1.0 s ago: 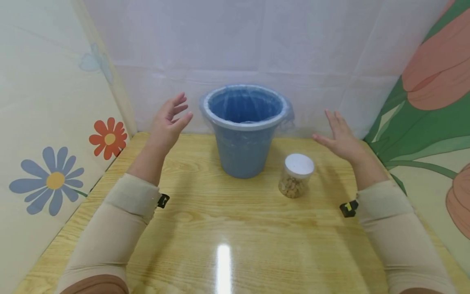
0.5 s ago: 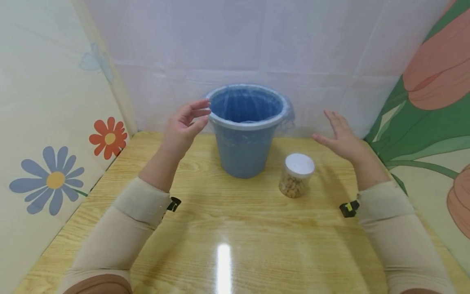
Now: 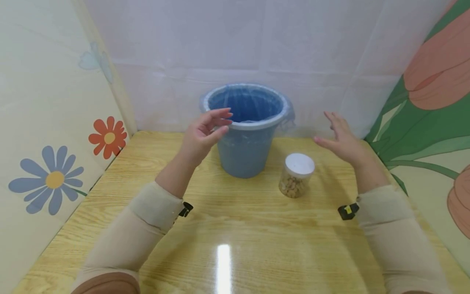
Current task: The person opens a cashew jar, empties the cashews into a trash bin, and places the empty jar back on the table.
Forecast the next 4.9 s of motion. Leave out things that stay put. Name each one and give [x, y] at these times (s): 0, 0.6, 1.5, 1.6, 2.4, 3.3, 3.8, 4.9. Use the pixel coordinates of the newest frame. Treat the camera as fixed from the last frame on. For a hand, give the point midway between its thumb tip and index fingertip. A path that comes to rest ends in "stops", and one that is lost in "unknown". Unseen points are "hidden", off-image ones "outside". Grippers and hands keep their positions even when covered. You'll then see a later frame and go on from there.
clear cashew jar: [295, 180] [295, 180] [295, 180] [295, 180] [295, 180] [295, 180] [295, 180] [297, 167]
white jar lid: [300, 164] [300, 164] [300, 164] [300, 164] [300, 164] [300, 164] [300, 162] [301, 148]
left hand: [221, 120] [255, 144] [276, 156] [277, 156] [282, 162] [285, 169] unknown
right hand: [312, 124] [308, 133] [300, 153] [299, 155] [296, 164] [292, 174] [292, 173] [295, 159]

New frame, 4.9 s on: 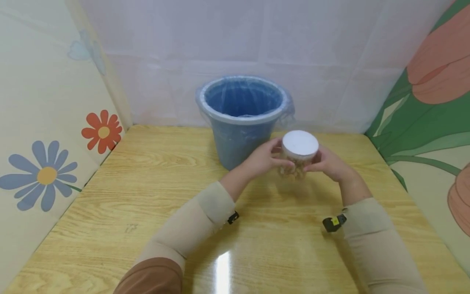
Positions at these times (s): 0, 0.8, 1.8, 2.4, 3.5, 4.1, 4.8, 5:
clear cashew jar: [296, 163] [290, 160] [278, 162] [277, 162] [277, 161] [272, 166] stops
white jar lid: [300, 144] [294, 139] [279, 139] [278, 139] [275, 138] [267, 141] [264, 142] [263, 141]
left hand: [284, 150] [278, 149] [266, 148] [265, 149] [255, 139] [257, 138] [256, 143] [256, 143]
right hand: [294, 156] [288, 152] [273, 154] [272, 155] [271, 155] [265, 158] [261, 158] [261, 157]

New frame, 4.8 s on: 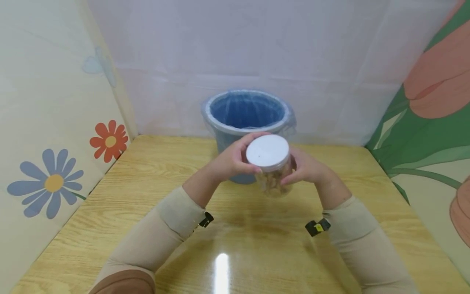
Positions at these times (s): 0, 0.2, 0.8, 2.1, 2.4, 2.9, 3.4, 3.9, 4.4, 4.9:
clear cashew jar: [273, 173] [273, 173] [272, 171] [273, 170] [274, 170] [274, 167] [274, 163] [273, 156] [275, 158] [273, 167]
white jar lid: [267, 151] [267, 151] [266, 149] [268, 149] [266, 149] [265, 146] [264, 142] [263, 136] [268, 135] [265, 145]
left hand: [260, 152] [260, 152] [259, 149] [259, 145] [258, 145] [261, 146] [258, 141] [257, 135] [253, 133] [249, 140]
right hand: [265, 167] [264, 166] [263, 164] [263, 162] [263, 162] [263, 161] [261, 156] [260, 149] [265, 149] [263, 160]

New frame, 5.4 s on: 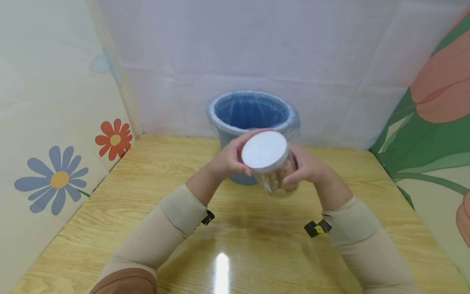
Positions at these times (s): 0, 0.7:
clear cashew jar: [275, 171] [275, 159]
white jar lid: [264, 150] [264, 137]
left hand: [253, 149] [254, 136]
right hand: [263, 165] [262, 151]

